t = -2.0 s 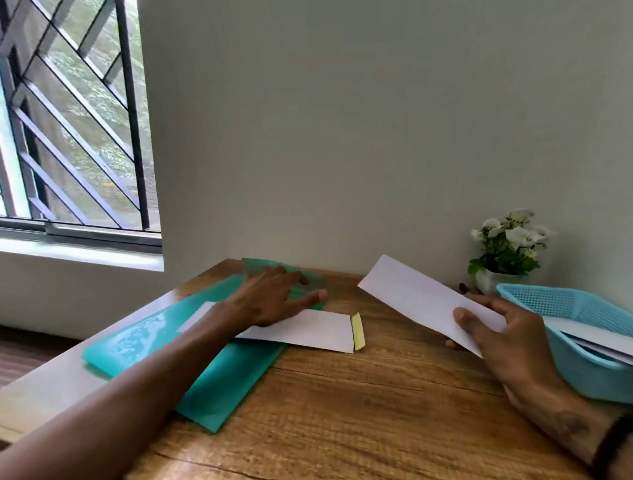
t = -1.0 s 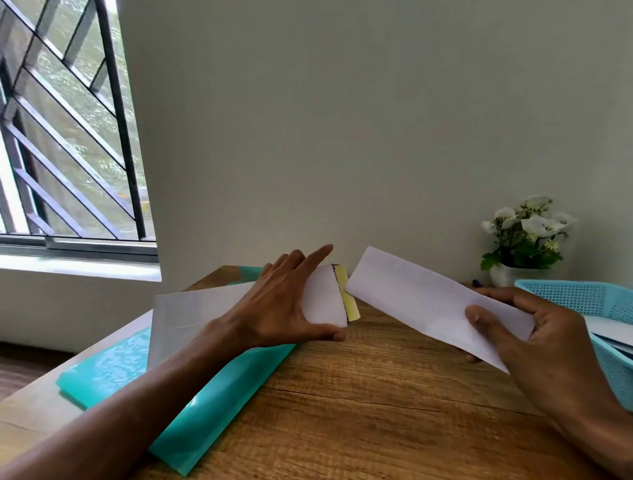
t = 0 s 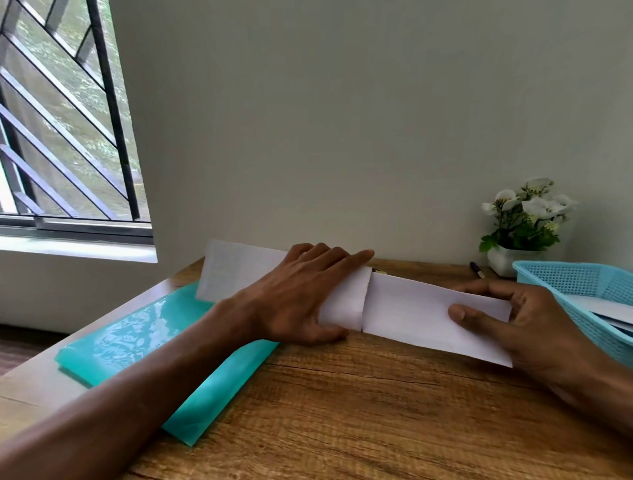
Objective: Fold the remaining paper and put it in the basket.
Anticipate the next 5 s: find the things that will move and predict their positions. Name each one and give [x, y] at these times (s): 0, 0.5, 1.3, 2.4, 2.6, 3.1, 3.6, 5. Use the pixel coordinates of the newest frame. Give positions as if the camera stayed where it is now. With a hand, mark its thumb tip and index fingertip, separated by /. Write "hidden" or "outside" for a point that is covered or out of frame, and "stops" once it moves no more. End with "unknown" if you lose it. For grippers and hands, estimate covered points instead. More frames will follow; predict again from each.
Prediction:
folded white paper: [430, 315] [403, 278] hidden hidden hidden hidden hidden hidden
white envelope with yellow flap: [272, 277] [268, 265] [307, 275] [398, 381] [431, 418] [427, 418] [406, 399] [416, 346]
left hand: [351, 326]/[365, 248] [354, 307]/[362, 227] [390, 329]/[402, 240] [398, 304]/[400, 283] [400, 318]/[400, 282] [396, 304]/[396, 292] [385, 265]/[405, 294] [403, 321]/[398, 295]
right hand: [456, 311]/[452, 286] [465, 308]/[471, 278] [424, 322]/[418, 304] [457, 303]/[460, 283] [419, 315]/[414, 300] [425, 308]/[422, 296] [435, 284]/[407, 284] [454, 305]/[456, 286]

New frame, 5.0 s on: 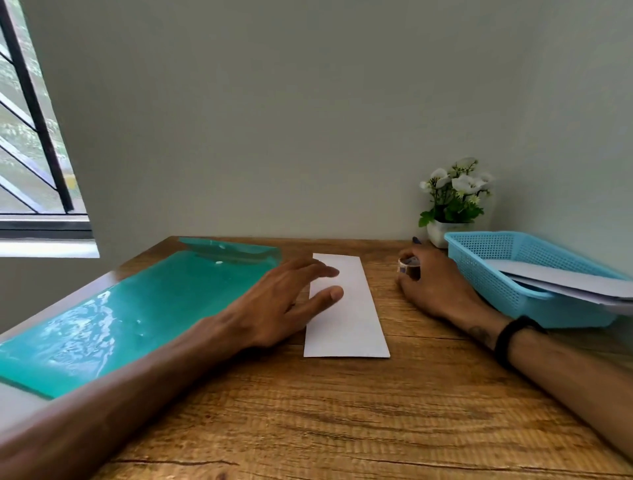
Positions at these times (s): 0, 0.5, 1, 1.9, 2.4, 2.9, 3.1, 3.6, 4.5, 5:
small roll of stickers: [409, 266] [359, 266] [342, 266] [346, 276] [332, 269] [345, 276] [345, 276] [329, 272] [430, 268] [456, 302]
pink stamp sticker: hidden hidden [346, 267] [350, 280] [336, 271] [348, 279] [348, 279] [364, 266] [451, 193] [415, 219]
left hand: [341, 291]/[341, 269] [361, 290]/[363, 247] [349, 278]/[348, 257] [350, 292]/[351, 265] [342, 285]/[329, 270] [354, 293]/[343, 279] [356, 293]/[343, 280] [342, 291]/[322, 278] [439, 269]/[427, 266] [346, 257]/[333, 235]
right hand: [395, 276]/[397, 259] [351, 276]/[369, 236] [364, 268]/[360, 258] [361, 275]/[365, 275] [361, 274]/[367, 269] [359, 274]/[358, 270] [358, 275]/[359, 275] [369, 263]/[375, 267] [454, 189]/[460, 196] [415, 223]/[422, 221]

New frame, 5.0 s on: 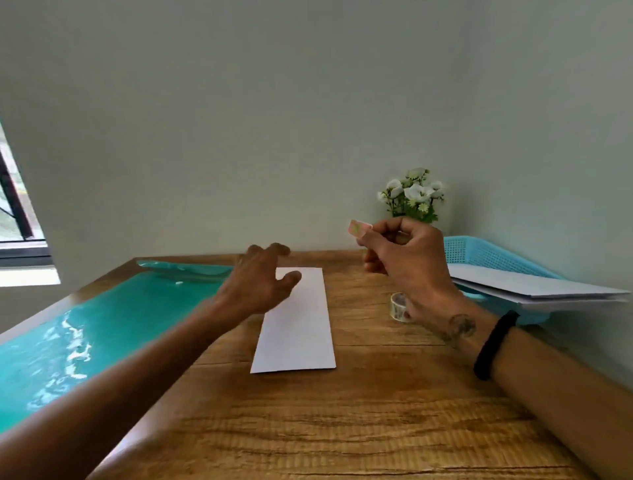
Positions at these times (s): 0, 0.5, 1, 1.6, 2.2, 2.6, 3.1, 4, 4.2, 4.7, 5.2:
white envelope with yellow flap: [297, 317] [302, 319] [306, 259] [294, 222] [290, 227] [292, 227] [294, 224] [289, 233] [290, 229] stops
pink stamp sticker: [359, 230] [311, 293] [327, 259] [317, 269] [310, 287] stops
left hand: [300, 270]/[289, 248] [288, 277]/[276, 279] [293, 290]/[288, 277] [283, 262]/[279, 241] [296, 279]/[284, 245] [293, 278]/[284, 247] [295, 277]/[285, 247] [300, 284]/[287, 251] [300, 283]/[289, 253] [304, 283]/[290, 253] [310, 287]/[284, 252]
right hand: [359, 233]/[367, 231] [312, 295]/[319, 289] [326, 261]/[336, 258] [316, 276]/[328, 269] [311, 279]/[335, 262] [309, 281]/[331, 261] [308, 284]/[330, 266] [312, 283]/[329, 269] [308, 285]/[325, 268] [311, 284]/[327, 266] [308, 285]/[326, 263]

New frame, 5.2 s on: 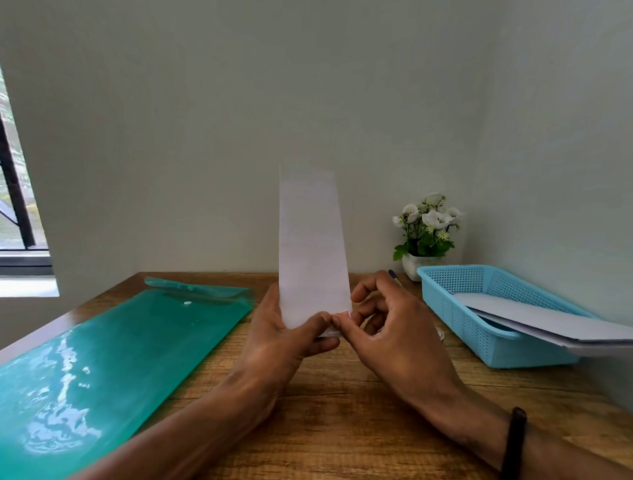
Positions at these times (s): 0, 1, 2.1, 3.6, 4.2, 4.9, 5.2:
white envelope with yellow flap: [313, 249] [307, 248] [318, 248] [586, 276] [559, 307] [537, 304] [537, 304]
small roll of stickers: hidden hidden hidden [435, 343] [435, 343] [435, 343] [400, 313]
left hand: [334, 317]/[305, 278] [328, 310]/[301, 276] [323, 318]/[306, 275] [545, 258]/[545, 240] [583, 361]/[558, 298] [439, 368]/[406, 290] [387, 332]/[381, 286]
right hand: [333, 315]/[353, 293] [349, 317]/[356, 291] [349, 291]/[368, 250] outside outside [441, 362]/[438, 315] [392, 317]/[397, 312]

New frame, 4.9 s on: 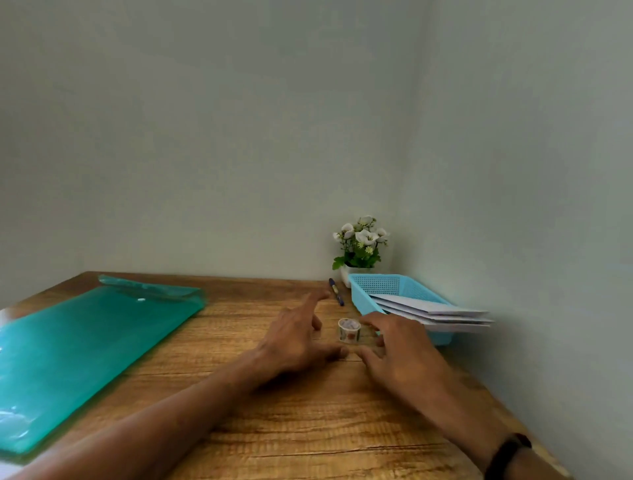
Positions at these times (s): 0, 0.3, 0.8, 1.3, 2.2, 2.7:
small roll of stickers: [349, 331] [329, 310] [318, 283] stops
green plastic folder: [84, 346] [84, 346] [84, 346] [84, 346] outside outside
left hand: [351, 349]/[333, 291] [317, 325]/[316, 288] [289, 302]/[287, 301] [173, 274]/[173, 276] [102, 310]/[112, 305] [89, 314]/[92, 310]
right hand: [351, 343]/[353, 309] [322, 314]/[328, 310] [320, 283]/[323, 281] [206, 286]/[216, 262] [140, 302]/[140, 304] [129, 299]/[141, 289]

